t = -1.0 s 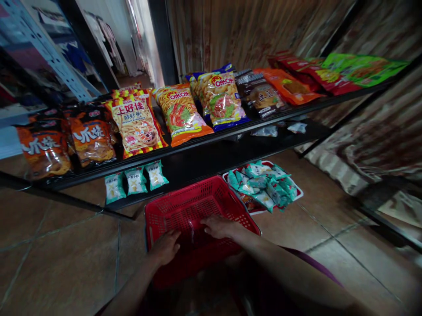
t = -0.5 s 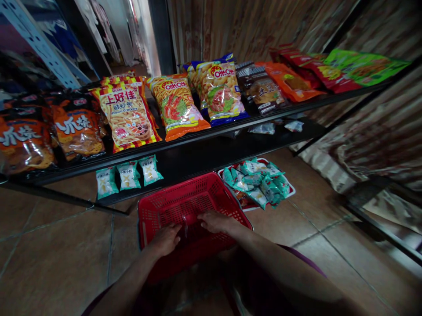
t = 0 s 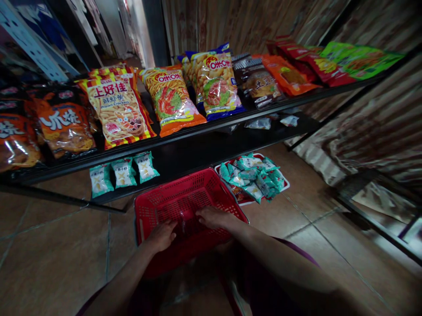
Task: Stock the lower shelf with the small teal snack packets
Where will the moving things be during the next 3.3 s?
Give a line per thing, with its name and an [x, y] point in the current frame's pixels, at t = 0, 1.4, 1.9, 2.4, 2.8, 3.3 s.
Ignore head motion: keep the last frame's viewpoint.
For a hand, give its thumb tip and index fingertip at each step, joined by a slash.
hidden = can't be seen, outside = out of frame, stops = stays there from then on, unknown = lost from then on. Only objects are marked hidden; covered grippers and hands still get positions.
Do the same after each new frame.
left hand: [175, 234]/[178, 223] [175, 234]/[178, 223] [175, 234]/[179, 223] [177, 225]/[180, 214] [176, 174]/[171, 165] [189, 222]/[190, 219]

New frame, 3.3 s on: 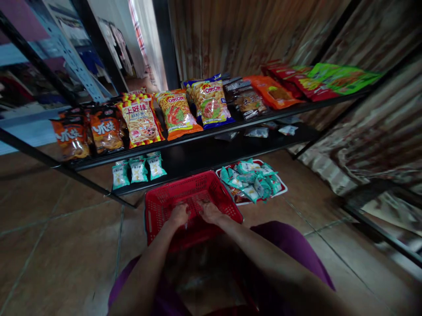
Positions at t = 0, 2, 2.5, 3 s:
left hand: [188, 211]/[190, 209] [201, 213]/[202, 204] [201, 206]/[202, 198] [193, 204]/[195, 195]
right hand: [201, 211]/[197, 201] [212, 205]/[207, 204] [217, 209]/[210, 204] [224, 201]/[217, 199]

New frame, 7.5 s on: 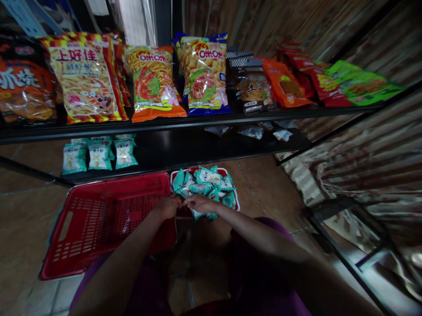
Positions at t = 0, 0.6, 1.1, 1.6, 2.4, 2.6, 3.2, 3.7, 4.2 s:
small teal snack packet: [207, 176] [207, 176] [207, 176] [202, 175] [196, 166] [192, 168] [197, 166] [195, 170] [193, 174]
left hand: [176, 206]/[182, 203] [193, 191]/[195, 187] [199, 181]/[198, 182] [194, 175]/[197, 176] [194, 166]/[191, 166] [190, 169]/[188, 168] [197, 172]/[195, 168] [193, 177]/[191, 173] [193, 173]/[192, 174]
right hand: [190, 206]/[183, 207] [211, 193]/[204, 191] [213, 180]/[211, 167] [209, 178]/[210, 169] [200, 168]/[200, 168] [198, 168]/[195, 168] [202, 156]/[202, 159] [199, 157]/[197, 161] [195, 160]/[196, 164]

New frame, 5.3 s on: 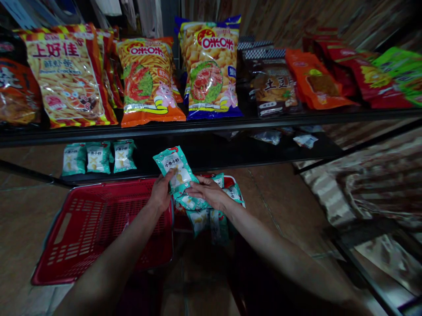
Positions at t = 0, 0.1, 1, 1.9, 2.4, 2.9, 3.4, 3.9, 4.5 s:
small teal snack packet: [175, 170] [176, 170] [184, 173] [177, 172] [180, 172] [179, 171] [181, 170] [180, 172] [193, 185]
left hand: [176, 170]/[176, 168] [180, 173]/[180, 168] [184, 179]/[181, 174] [181, 174]/[176, 170] [182, 175]/[178, 170] [180, 174]/[177, 171] [182, 173]/[182, 169] [179, 179]/[178, 173] [191, 187]/[192, 181]
right hand: [189, 183]/[189, 181] [189, 183]/[190, 181] [194, 175]/[192, 176] [192, 184]/[188, 172] [190, 185]/[187, 172] [192, 179]/[189, 175] [194, 185]/[187, 174] [199, 174]/[198, 165] [202, 169]/[204, 170]

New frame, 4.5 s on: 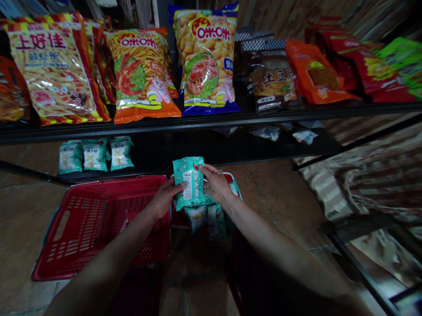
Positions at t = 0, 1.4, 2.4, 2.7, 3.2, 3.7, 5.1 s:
small teal snack packet: [189, 182] [180, 166] [174, 169] [174, 168] [177, 169] [174, 173] [186, 170]
left hand: [187, 184]/[189, 178] [181, 179]/[178, 168] [172, 172]/[170, 170] [173, 172]/[171, 170] [176, 174]/[173, 170] [177, 172]/[176, 171] [184, 184]/[183, 179]
right hand: [198, 166]/[200, 166] [191, 175]/[192, 170] [188, 182]/[189, 172] [190, 173]/[190, 174] [192, 174]/[192, 173] [176, 200]/[178, 172] [193, 171]/[193, 170]

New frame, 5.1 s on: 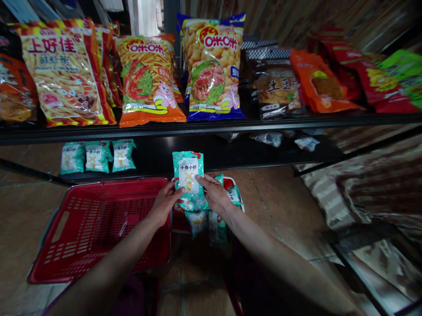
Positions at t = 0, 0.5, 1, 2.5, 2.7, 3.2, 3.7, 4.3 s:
small teal snack packet: [189, 175] [189, 181] [195, 187] [189, 183] [188, 183] [193, 183] [206, 164] [167, 151]
left hand: [187, 188]/[185, 183] [187, 191]/[184, 187] [190, 198]/[187, 196] [189, 195]/[190, 191] [186, 194]/[186, 189] [192, 197]/[190, 192] [198, 167]/[198, 170] [160, 147]/[162, 150]
right hand: [196, 176]/[196, 175] [199, 174]/[197, 172] [212, 169]/[213, 175] [204, 192]/[200, 193] [203, 192]/[198, 192] [203, 198]/[200, 193] [208, 180]/[208, 179] [168, 151]/[171, 152]

